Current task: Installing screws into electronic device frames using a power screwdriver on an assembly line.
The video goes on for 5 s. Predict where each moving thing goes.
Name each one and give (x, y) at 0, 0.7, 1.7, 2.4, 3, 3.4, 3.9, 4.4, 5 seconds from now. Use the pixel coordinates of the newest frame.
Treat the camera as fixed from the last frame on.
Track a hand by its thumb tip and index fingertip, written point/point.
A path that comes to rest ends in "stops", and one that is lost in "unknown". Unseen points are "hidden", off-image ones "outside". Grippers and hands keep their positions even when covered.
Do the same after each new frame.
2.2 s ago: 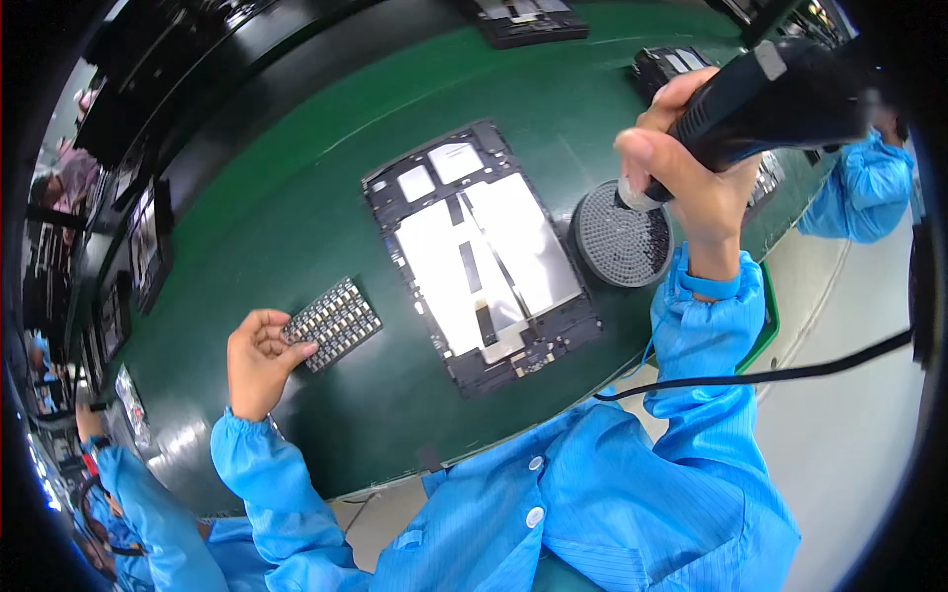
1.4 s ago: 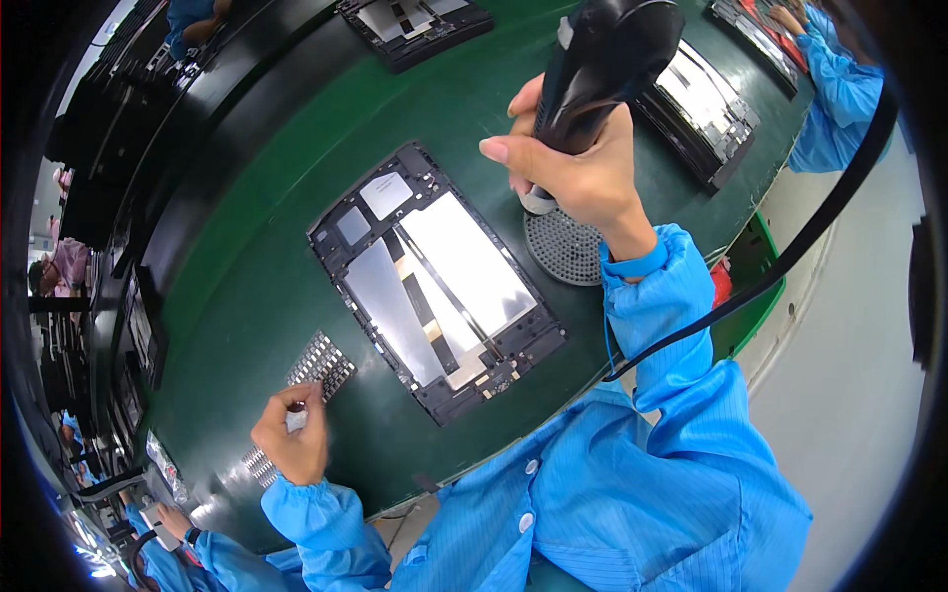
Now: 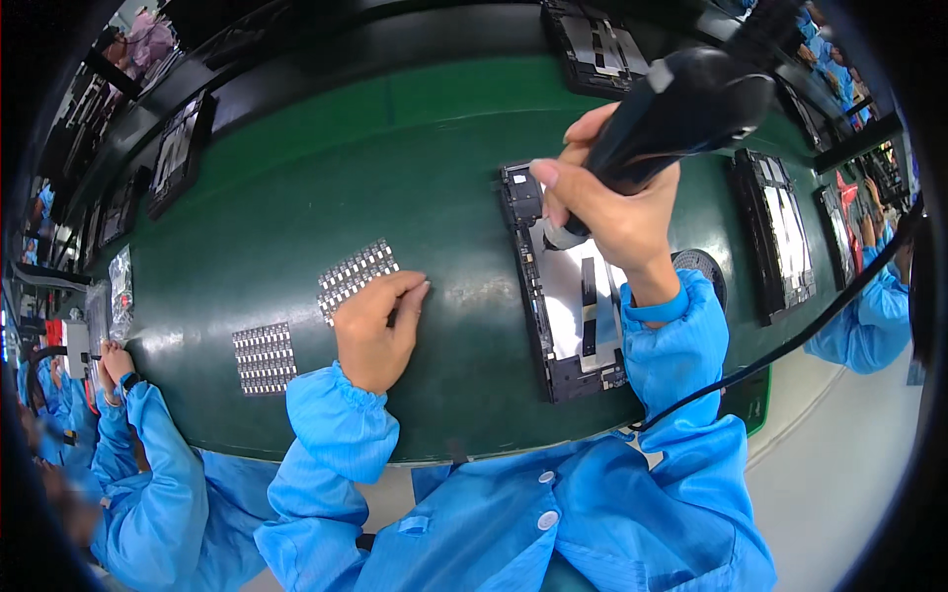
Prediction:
black power screwdriver: (659, 126) (614, 110) (741, 247) (721, 257) (801, 222) (806, 241) (797, 219) (795, 207) (762, 158)
black tablet frame with silver panels: (575, 289) (575, 289) (378, 66) (370, 62) stops
black tablet frame with silver panels: (595, 47) (595, 47) (595, 47) (554, 52) (571, 136) (572, 249) (584, 249) stops
left hand: (420, 286)/(417, 279) (465, 315)/(489, 303) (356, 140)/(350, 115) (553, 103)/(548, 49) (553, 221)/(587, 173) (536, 376)/(554, 315) (571, 361)/(592, 351) (542, 295)/(550, 285) (529, 228)/(524, 226)
right hand: (534, 166)/(558, 141) (500, 163)/(526, 128) (637, 256)/(676, 223) (738, 289)/(662, 234) (808, 250)/(750, 195) (821, 256)/(769, 214) (803, 232)/(762, 198) (795, 218)/(757, 190) (816, 200)/(697, 113)

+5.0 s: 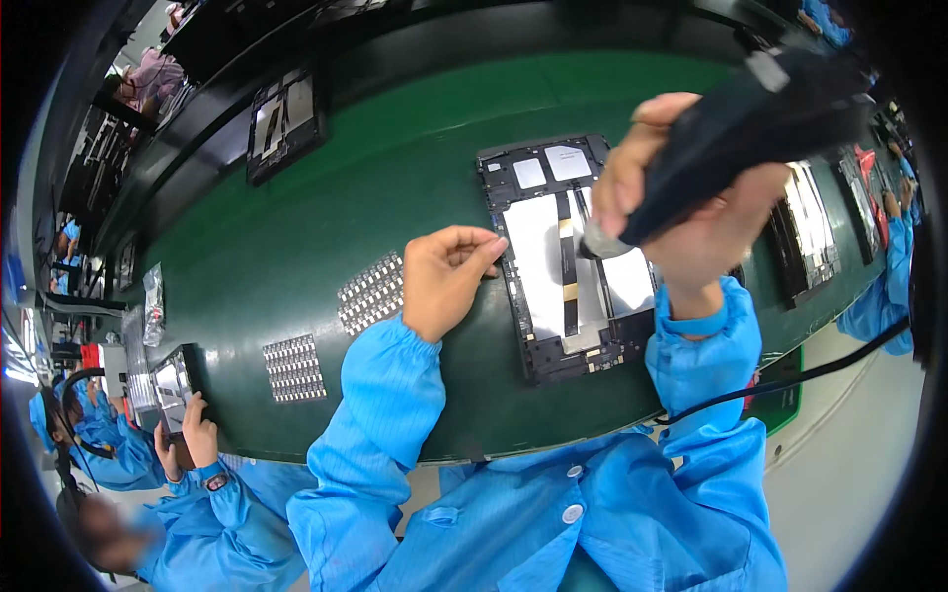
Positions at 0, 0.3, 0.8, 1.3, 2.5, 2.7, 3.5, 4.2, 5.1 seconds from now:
black power screwdriver: (718, 141) (624, 116) (615, 98) (578, 97) (813, 212) (832, 233) (806, 203) (795, 157) (579, 80)
sheet of small circuit boards: (373, 293) (373, 293) (373, 293) (373, 293) (372, 290) (374, 289) (393, 276) (389, 284) (389, 284)
left hand: (499, 242)/(497, 240) (504, 229)/(499, 225) (513, 233)/(499, 230) (508, 230)/(500, 229) (351, 311)/(332, 281) (351, 299)/(336, 275) (427, 304)/(418, 299) (529, 330)/(533, 317) (497, 297)/(502, 288)
right hand: (798, 186)/(632, 99) (653, 136)/(549, 117) (487, 168)/(512, 119) (465, 166)/(488, 134) (739, 218)/(768, 188) (758, 221)/(784, 206) (733, 200)/(751, 190) (698, 160)/(727, 122) (483, 138)/(500, 110)

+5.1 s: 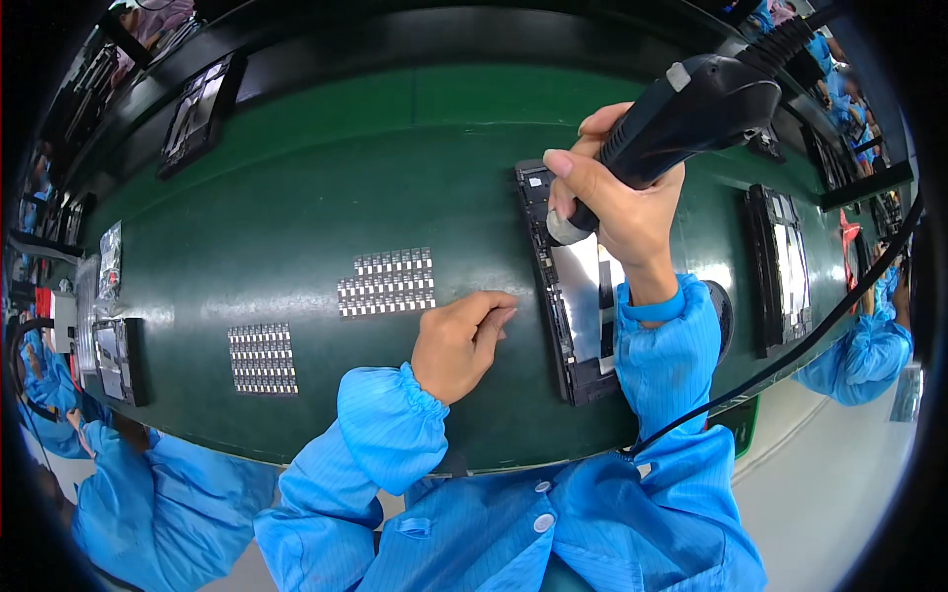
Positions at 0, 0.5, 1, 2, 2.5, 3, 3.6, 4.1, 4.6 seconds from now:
black power screwdriver: (667, 130) (658, 142) (846, 252) (833, 267) (829, 263) (833, 269) (825, 280) (821, 282) (808, 256)
black tablet frame with silver panels: (588, 284) (588, 284) (576, 237) (405, 51) stops
round gray perforated screw tray: (707, 317) (707, 317) (707, 317) (713, 329) (721, 299) (716, 283) (692, 283) (690, 265) (683, 202)
left hand: (503, 314)/(510, 305) (500, 328)/(516, 312) (564, 353)/(585, 317) (686, 378)/(733, 290) (699, 338)/(739, 250) (703, 321)/(738, 228) (685, 320)/(717, 223) (678, 305)/(716, 220) (687, 241)/(692, 147)
right hand: (555, 157)/(577, 132) (530, 188)/(559, 150) (782, 207)/(809, 194) (799, 254)/(811, 251) (790, 245)/(798, 245) (795, 247)/(808, 242) (786, 252)/(798, 247) (779, 257)/(793, 251) (768, 240)/(782, 235)

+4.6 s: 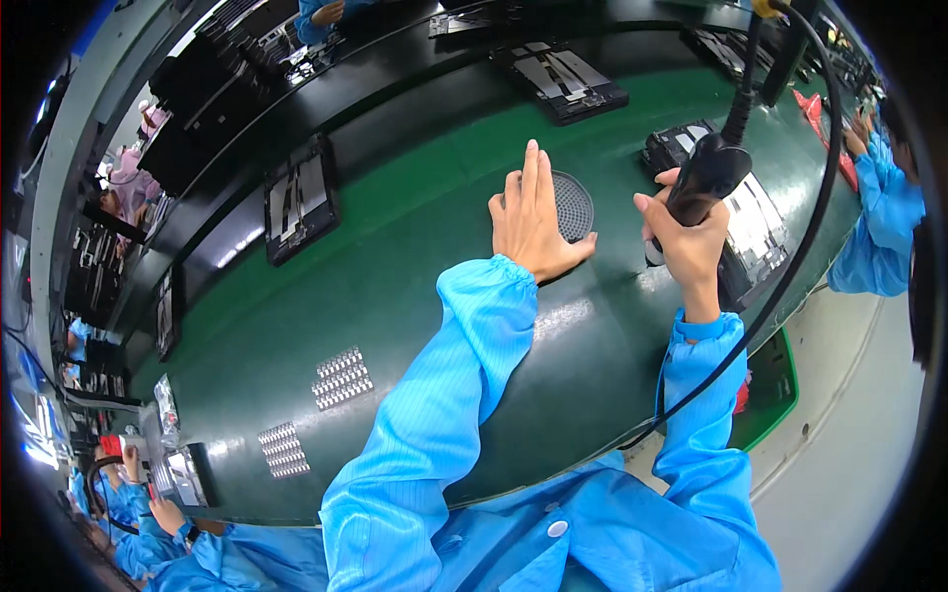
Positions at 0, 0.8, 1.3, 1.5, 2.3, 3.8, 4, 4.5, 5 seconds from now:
black power screwdriver: (702, 181) (704, 156) (648, 169) (633, 165) (746, 183) (689, 223) (614, 221) (496, 205) (462, 202)
black tablet frame with silver panels: (563, 81) (563, 81) (547, 89) (523, 91) (517, 303) (516, 328) stops
round gray perforated screw tray: (555, 210) (632, 305) stops
left hand: (586, 241)/(538, 155) (568, 268)/(567, 271) (544, 137)/(534, 121) (508, 125)/(509, 93) (495, 417)/(509, 375) (447, 338)/(443, 333) (456, 318)/(454, 317) (460, 311)/(455, 312) (458, 309)/(454, 314)
right hand: (642, 196)/(658, 179) (660, 175)/(676, 159) (640, 200)/(661, 175) (636, 197)/(660, 169) (657, 206)/(682, 188) (592, 237)/(623, 190) (504, 269)/(532, 210) (421, 274)/(433, 236) (391, 276)/(405, 245)

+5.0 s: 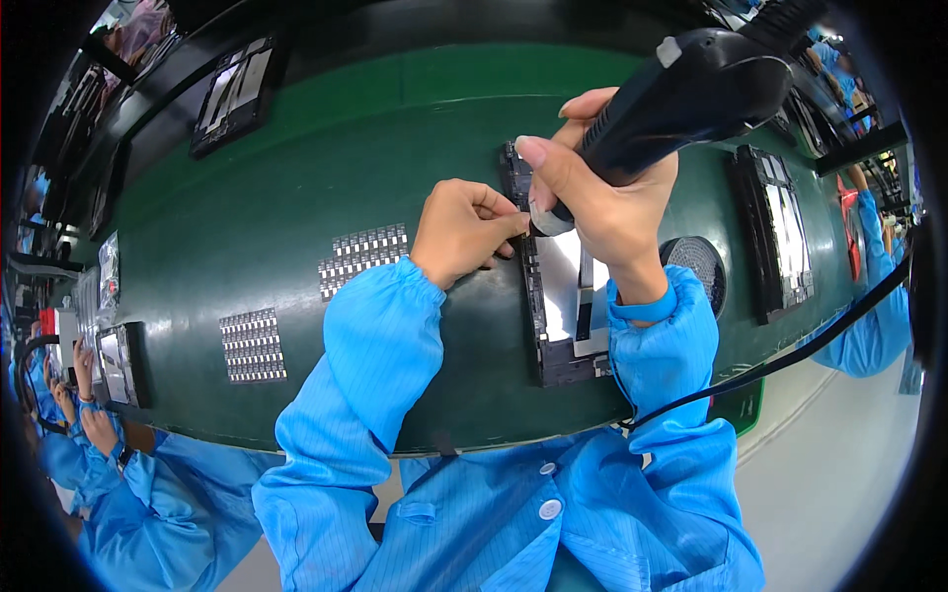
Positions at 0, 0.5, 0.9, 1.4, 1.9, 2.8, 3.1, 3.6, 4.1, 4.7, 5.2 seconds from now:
black power screwdriver: (667, 111) (653, 109) (643, 123) (830, 239) (791, 225) (806, 230) (789, 175) (652, 88) (652, 96) (696, 95) (647, 90)
sheet of small circuit boards: (364, 260) (364, 260) (364, 260) (388, 263) (385, 256) (377, 245) stops
left hand: (525, 219)/(513, 224) (524, 220)/(516, 226) (460, 233)/(451, 211) (362, 279)/(344, 245) (349, 252)/(340, 235) (467, 310)/(463, 300) (512, 309)/(513, 293) (437, 234)/(433, 229) (423, 239)/(440, 230) (589, 389)/(604, 356) (589, 382)/(600, 358)
right hand: (526, 147)/(557, 119) (518, 149)/(546, 124) (503, 170)/(531, 133) (764, 219)/(789, 198) (720, 212)/(739, 203) (731, 207)/(753, 195) (670, 171)/(704, 138) (522, 131)/(551, 105) (520, 146)/(550, 111) (559, 122)/(586, 83) (524, 140)/(551, 99)

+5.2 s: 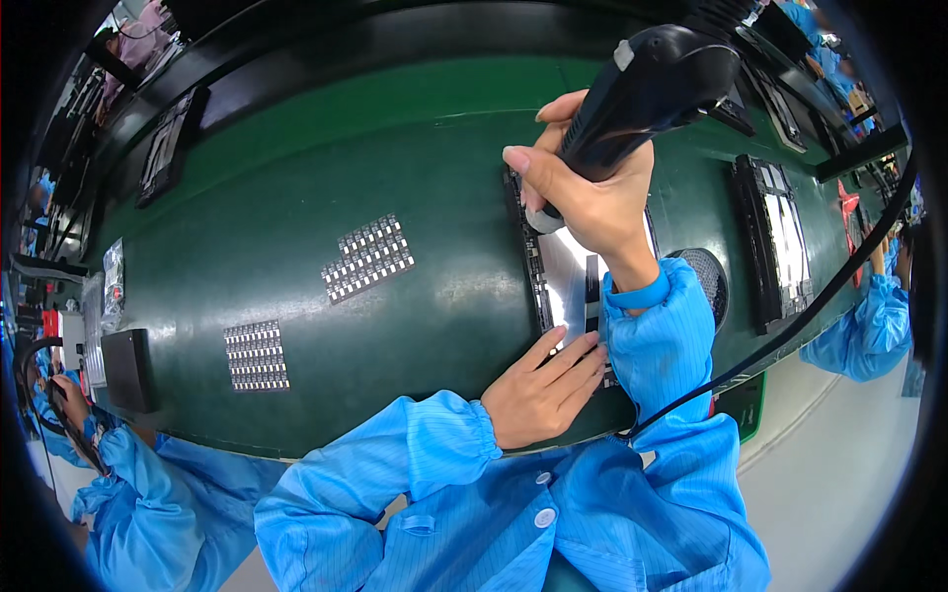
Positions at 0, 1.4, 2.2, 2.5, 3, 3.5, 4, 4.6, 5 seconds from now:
black power screwdriver: (634, 104) (690, 491) (733, 470) (709, 449) (821, 246) (796, 235) (790, 227) (815, 247) (811, 245)
black tablet frame with silver panels: (776, 240) (797, 252) (793, 231) (824, 197) (605, 247) (606, 302) (601, 299) stops
left hand: (583, 392)/(594, 369) (759, 333)/(783, 278) (769, 251)/(776, 248) (794, 197)/(818, 181) (505, 316)/(556, 292) (581, 375)/(588, 325) (565, 356)/(569, 350) (611, 312)/(624, 288) (610, 314)/(620, 294)
right hand: (512, 158)/(539, 116) (681, 563)/(670, 501) (711, 539)/(714, 495) (692, 513)/(699, 460) (760, 240)/(772, 229) (732, 223)/(747, 213) (726, 221)/(744, 216) (737, 246)/(763, 210) (728, 250)/(749, 208)

